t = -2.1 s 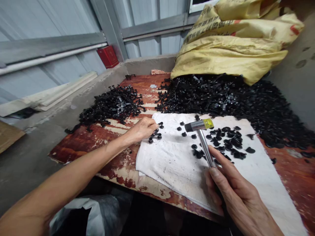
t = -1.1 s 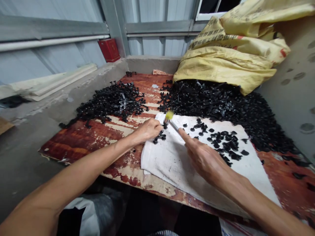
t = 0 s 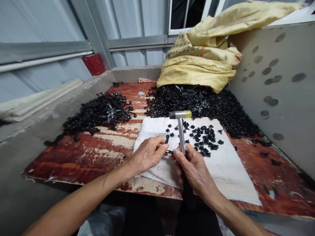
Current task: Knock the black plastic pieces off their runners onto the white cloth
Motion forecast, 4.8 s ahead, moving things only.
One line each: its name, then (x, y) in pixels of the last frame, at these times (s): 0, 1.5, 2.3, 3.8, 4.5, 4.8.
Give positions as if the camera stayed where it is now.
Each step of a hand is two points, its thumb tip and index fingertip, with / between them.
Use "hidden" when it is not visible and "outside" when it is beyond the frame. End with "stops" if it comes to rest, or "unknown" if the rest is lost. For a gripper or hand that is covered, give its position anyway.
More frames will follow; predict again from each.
mallet with yellow and black head: (184, 151) (209, 161) (202, 148) (249, 163) (252, 162) (253, 164)
black branched plastic runner: (166, 147) (165, 136) (166, 135) hidden hidden hidden
left hand: (168, 145)/(162, 152) (166, 133)/(162, 138) (166, 132)/(162, 138) (116, 90)/(114, 88) (193, 172)/(201, 152) (160, 160)/(169, 145)
right hand: (173, 147)/(176, 157) (200, 157)/(198, 161) (200, 151)/(193, 133) (235, 148)/(234, 153) (246, 146)/(242, 147) (245, 148)/(241, 148)

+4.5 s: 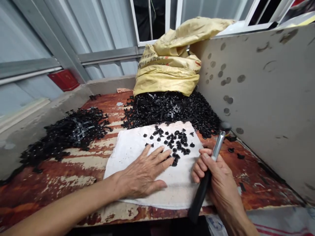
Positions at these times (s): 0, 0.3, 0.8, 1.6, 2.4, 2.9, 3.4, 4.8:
mallet with yellow and black head: (210, 167) (211, 169) (209, 169) (209, 171) (210, 170) (211, 171) (212, 171) (215, 175)
left hand: (165, 185)/(173, 161) (132, 179)/(141, 159) (139, 183)/(146, 168) (130, 150)/(133, 151) (149, 148)/(148, 151) (150, 155)/(148, 157) (152, 150)/(151, 156) (170, 146)/(172, 148)
right hand: (202, 152)/(202, 151) (202, 153)/(203, 153) (199, 154)/(201, 153) (199, 155)/(201, 153) (199, 156)/(201, 154) (201, 157)/(202, 154) (202, 157)/(203, 154) (207, 157)/(207, 155)

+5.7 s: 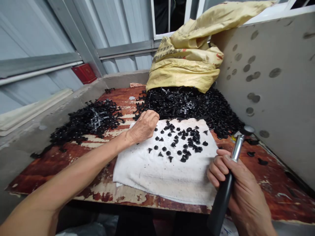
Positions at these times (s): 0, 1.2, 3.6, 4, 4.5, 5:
mallet with yellow and black head: (230, 170) (232, 168) (238, 164) (231, 206) (212, 231) (189, 210)
black branched plastic runner: hidden hidden (169, 107) (190, 205) (170, 220) (166, 205)
left hand: (155, 123)/(160, 124) (168, 121)/(171, 123) (177, 102)/(176, 102) (206, 197)/(204, 200) (178, 214)/(175, 213) (163, 212)/(164, 223)
right hand: (221, 156)/(221, 154) (221, 154)/(219, 153) (229, 153)/(221, 151) (212, 190)/(202, 173) (191, 214)/(183, 200) (166, 197)/(172, 185)

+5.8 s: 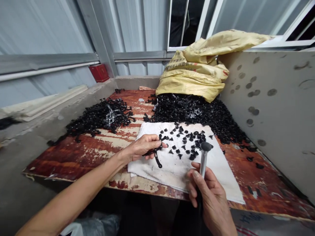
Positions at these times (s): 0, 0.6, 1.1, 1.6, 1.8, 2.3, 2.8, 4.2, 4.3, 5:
mallet with yellow and black head: (201, 181) (203, 181) (200, 181) (197, 182) (196, 180) (197, 181) (197, 180) (173, 145) (165, 145) (172, 143)
black branched plastic runner: (156, 149) (157, 143) (148, 150) (140, 144) (140, 145) (142, 146) (142, 146) (141, 145) (140, 145) (142, 147)
left hand: (166, 142)/(157, 145) (167, 136)/(158, 138) (157, 142)/(150, 148) (146, 138)/(142, 142) (146, 140)/(143, 144) (145, 141)/(144, 145) (145, 140)/(145, 145) (144, 140)/(141, 144) stops
right hand: (194, 169)/(191, 164) (195, 170)/(192, 164) (191, 171)/(186, 165) (188, 171)/(186, 167) (187, 171)/(186, 167) (188, 171)/(186, 167) (188, 171)/(186, 167) (173, 151)/(162, 135) (171, 151)/(159, 137) (170, 151)/(160, 136)

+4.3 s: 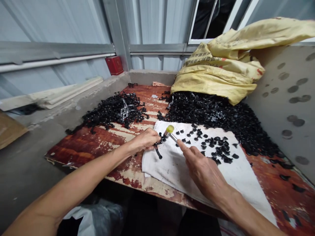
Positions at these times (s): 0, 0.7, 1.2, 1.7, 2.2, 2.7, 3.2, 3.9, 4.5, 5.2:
mallet with yellow and black head: (186, 149) (193, 148) (196, 164) (206, 166) (222, 180) (222, 182) (222, 180) (216, 175) (223, 163) (213, 162)
black branched plastic runner: (156, 144) (158, 146) (171, 173) (176, 165) (167, 144) (170, 144) (171, 143) (170, 143) (171, 144) (166, 138)
left hand: (159, 140)/(157, 143) (160, 141)/(156, 146) (179, 164)/(171, 171) (187, 159)/(176, 152) (171, 143)/(168, 145) (173, 142)/(171, 143) (173, 142)/(171, 143) (173, 142)/(170, 141) (174, 143)/(171, 143) (172, 139)/(171, 139)
right hand: (193, 157)/(179, 139) (190, 156)/(179, 138) (182, 154)/(184, 157) (192, 156)/(194, 157) (213, 169)/(209, 168) (214, 172)/(210, 171) (214, 172)/(210, 171) (210, 172)/(203, 163) (215, 165)/(203, 140) (211, 163)/(201, 145)

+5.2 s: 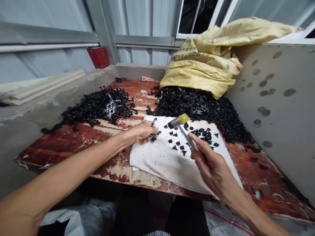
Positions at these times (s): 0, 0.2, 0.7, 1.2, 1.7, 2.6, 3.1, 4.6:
mallet with yellow and black head: (195, 149) (208, 160) (208, 167) (208, 167) (208, 166) (196, 150) hidden (200, 166)
black branched plastic runner: (154, 131) (158, 140) (166, 145) (165, 144) (164, 145) (164, 145) (164, 145) (172, 162)
left hand: (160, 132)/(158, 132) (163, 140)/(161, 139) (169, 141)/(166, 147) (167, 140)/(166, 146) (166, 140)/(165, 146) (168, 141)/(165, 146) (168, 142)/(164, 147) (175, 157)/(170, 165)
right hand: (193, 151)/(185, 135) (205, 157)/(200, 142) (208, 163)/(203, 151) (208, 163)/(203, 150) (208, 163)/(203, 151) (200, 159)/(189, 138) unknown

